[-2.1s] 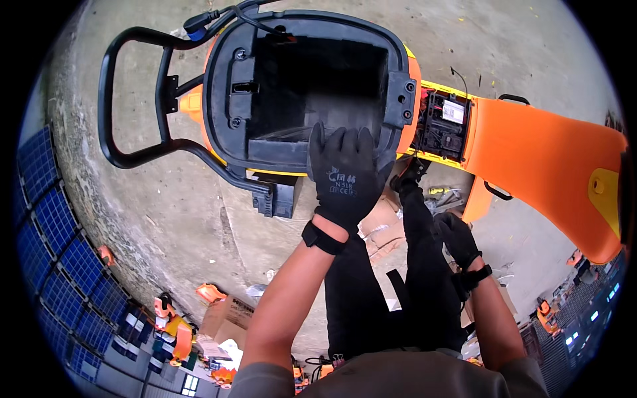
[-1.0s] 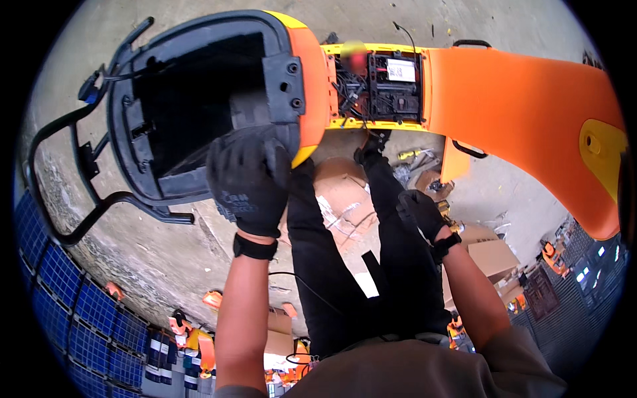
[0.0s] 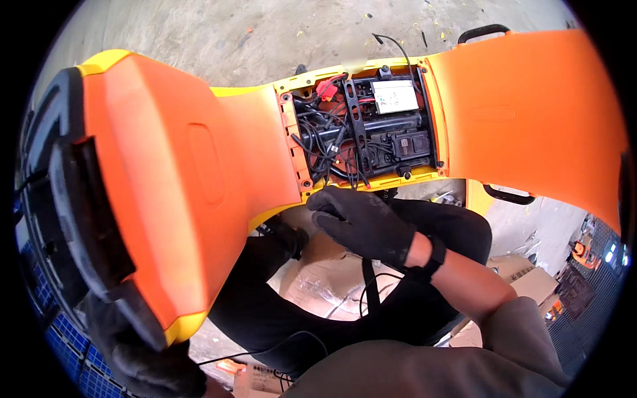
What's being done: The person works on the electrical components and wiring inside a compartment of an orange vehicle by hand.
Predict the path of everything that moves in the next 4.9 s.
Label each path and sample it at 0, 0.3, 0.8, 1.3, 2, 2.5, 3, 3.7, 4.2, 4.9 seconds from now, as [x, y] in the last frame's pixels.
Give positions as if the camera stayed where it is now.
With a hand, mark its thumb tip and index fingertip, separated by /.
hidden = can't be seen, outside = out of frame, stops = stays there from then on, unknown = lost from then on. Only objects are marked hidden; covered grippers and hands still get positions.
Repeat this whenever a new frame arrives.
bundle of black wires: [326, 149] [326, 149] [326, 149] [329, 148] [333, 146] [338, 158] [341, 160] [342, 162] [335, 149] [346, 154]
left hand: [151, 328]/[105, 304] [137, 298]/[104, 317] [356, 331]/[364, 320] [376, 249]/[372, 229] [300, 156]/[307, 147] [314, 166]/[312, 161] [326, 183]/[327, 168] [343, 154]/[342, 145] [320, 146]/[320, 139] [334, 162]/[330, 145]
right hand: [321, 220]/[317, 205] [402, 192]/[396, 177] [453, 248]/[441, 222] [531, 206]/[511, 171] [417, 123]/[419, 122] [406, 128]/[409, 120] [397, 141]/[398, 129] [365, 180]/[351, 169] [384, 132]/[378, 126] [385, 132]/[386, 115]

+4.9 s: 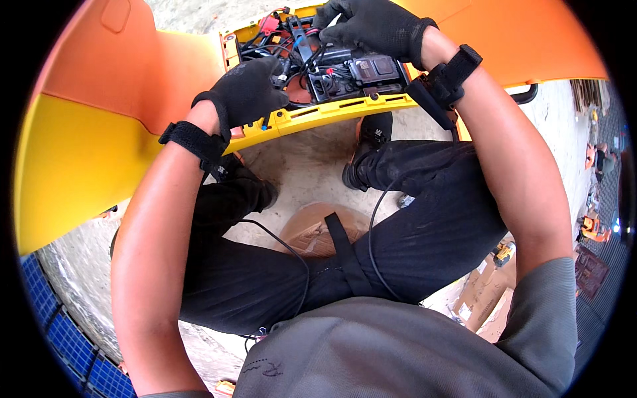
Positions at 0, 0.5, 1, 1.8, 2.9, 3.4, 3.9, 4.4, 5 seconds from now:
bundle of black wires: [289, 72] [279, 75] [277, 74] [277, 65] [276, 78] [273, 64] [282, 74] [276, 76] [276, 80]
black cable with green connector: hidden hidden hidden hidden hidden [292, 25] [320, 32] [328, 23] [322, 20]
black cable with black plug: hidden hidden [304, 128] [325, 130] stops
left hand: [282, 95]/[277, 80] [274, 59]/[291, 42] [275, 43]/[289, 47] [292, 106]/[324, 89] [258, 96]/[252, 93] [273, 113]/[273, 112] [262, 69]/[258, 68] [275, 24]/[264, 35] [301, 33]/[297, 42]
right hand: [325, 35]/[327, 26] [333, 28]/[329, 29] [342, 158]/[325, 154] [340, 73]/[331, 61] [286, 58]/[293, 51] [302, 39]/[294, 36] [321, 42]/[308, 39] [325, 33]/[315, 30] [328, 17]/[322, 17]

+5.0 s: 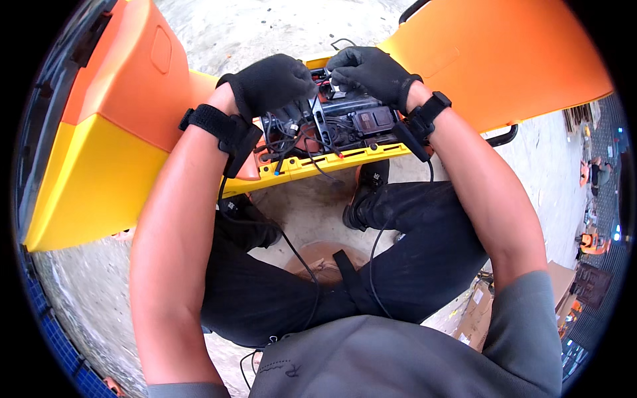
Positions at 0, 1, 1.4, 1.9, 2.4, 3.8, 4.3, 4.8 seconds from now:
black cable with green connector: [328, 76] [319, 95] [325, 90] [276, 99] hidden [301, 95] [300, 98] [280, 93]
left hand: [312, 90]/[307, 97] [316, 82]/[318, 82] [321, 83]/[329, 83] [271, 96]/[273, 89] [254, 114]/[259, 103] [299, 100]/[306, 97] [295, 105]/[307, 100] [282, 99]/[276, 100]
right hand: [334, 74]/[329, 73] [323, 105]/[310, 96] [339, 98]/[338, 83] [320, 97]/[311, 93] [331, 98]/[324, 93] [340, 91]/[336, 88] stops

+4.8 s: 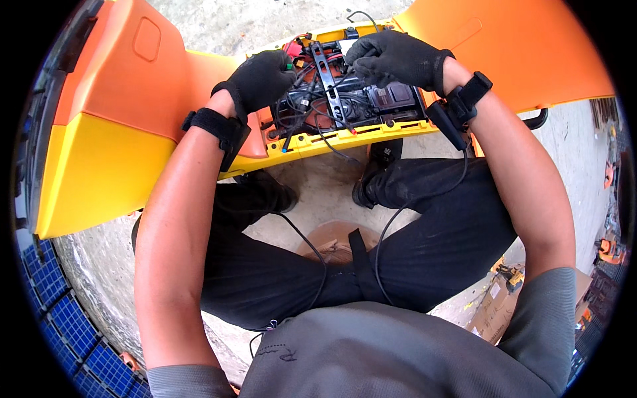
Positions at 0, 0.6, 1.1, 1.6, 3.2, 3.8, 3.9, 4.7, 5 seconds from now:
left hand: [292, 74]/[287, 75] [288, 71]/[293, 71] [291, 68]/[293, 72] [294, 67]/[292, 74] [293, 74]/[295, 72] [292, 58]/[293, 60] [292, 61]/[293, 62] [287, 124]/[289, 123] [278, 135]/[287, 121]
right hand: [355, 65]/[351, 62] [353, 61]/[348, 56] [353, 60]/[349, 51] [356, 58]/[352, 54] [357, 60]/[350, 51] [342, 29]/[336, 25] [336, 9]/[334, 8] [375, 111]/[364, 103] [369, 135]/[347, 128]

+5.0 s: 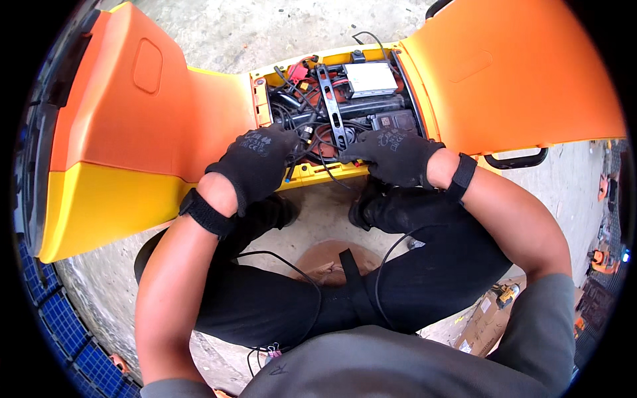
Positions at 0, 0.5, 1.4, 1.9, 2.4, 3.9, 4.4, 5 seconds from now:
black cable with red connector: [353, 161] [354, 149] [358, 110] [362, 105] [365, 103] [369, 103] [361, 132] [356, 196]
black cable with black plug: [343, 185] [343, 185] [343, 185] [343, 185] [343, 185] [343, 185] [324, 164] [315, 183]
left hand: [279, 162]/[288, 148] [269, 156]/[281, 142] [268, 143]/[276, 129] [266, 140]/[274, 129] [273, 151]/[278, 135] [304, 186]/[305, 182] [324, 208]/[328, 199] [323, 190]/[321, 184]
right hand: [369, 164]/[348, 156] [356, 152]/[347, 144] [361, 124]/[348, 112] [362, 118]/[353, 110] [367, 115]/[355, 108] [372, 115]/[363, 107] [368, 138]/[358, 132] [363, 192]/[349, 182]

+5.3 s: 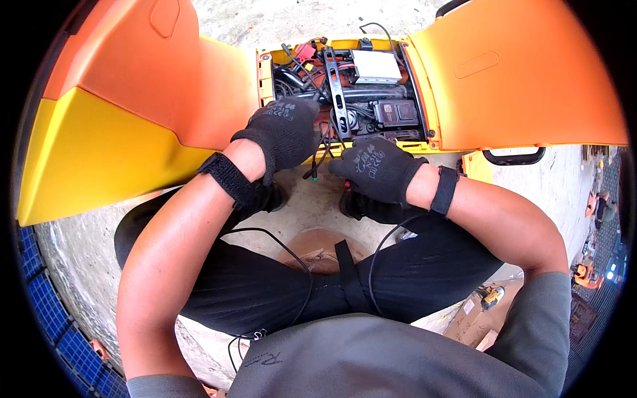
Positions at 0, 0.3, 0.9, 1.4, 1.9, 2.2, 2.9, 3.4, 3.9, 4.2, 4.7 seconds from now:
bundle of black wires: [318, 114] [315, 110] [317, 104] [315, 99] [308, 111] [303, 110] [296, 115] [305, 117] [313, 116] [313, 114] [315, 109]
black cable with green connector: [316, 171] [316, 172] hidden hidden hidden [272, 132] [293, 130] [302, 144] [303, 147] [303, 147] [292, 148]
black cable with red connector: [347, 184] [347, 184] [325, 181] [310, 175] hidden hidden hidden [307, 136] [316, 142] [321, 142] [324, 148]
black cable with black plug: [309, 173] [308, 172] hidden hidden hidden [276, 152] [316, 173] [318, 170] [345, 161] [354, 170] [332, 168]
left hand: [313, 130]/[306, 122] [304, 118]/[298, 112] [329, 138]/[321, 128] [328, 137]/[315, 126] [305, 108]/[308, 99] [294, 107]/[294, 99] [298, 106]/[303, 99] [300, 119]/[308, 112] [299, 122]/[306, 117] [298, 123]/[307, 116] [295, 112]/[319, 90]
right hand: [353, 178]/[340, 170] [353, 181]/[343, 170] [346, 194]/[328, 171] [341, 203]/[316, 170] [388, 107]/[382, 98] [391, 111]/[383, 101] [376, 119]/[368, 111] [345, 195]/[323, 187] [345, 142]/[340, 151] [349, 153]/[347, 160] [351, 201]/[344, 195]

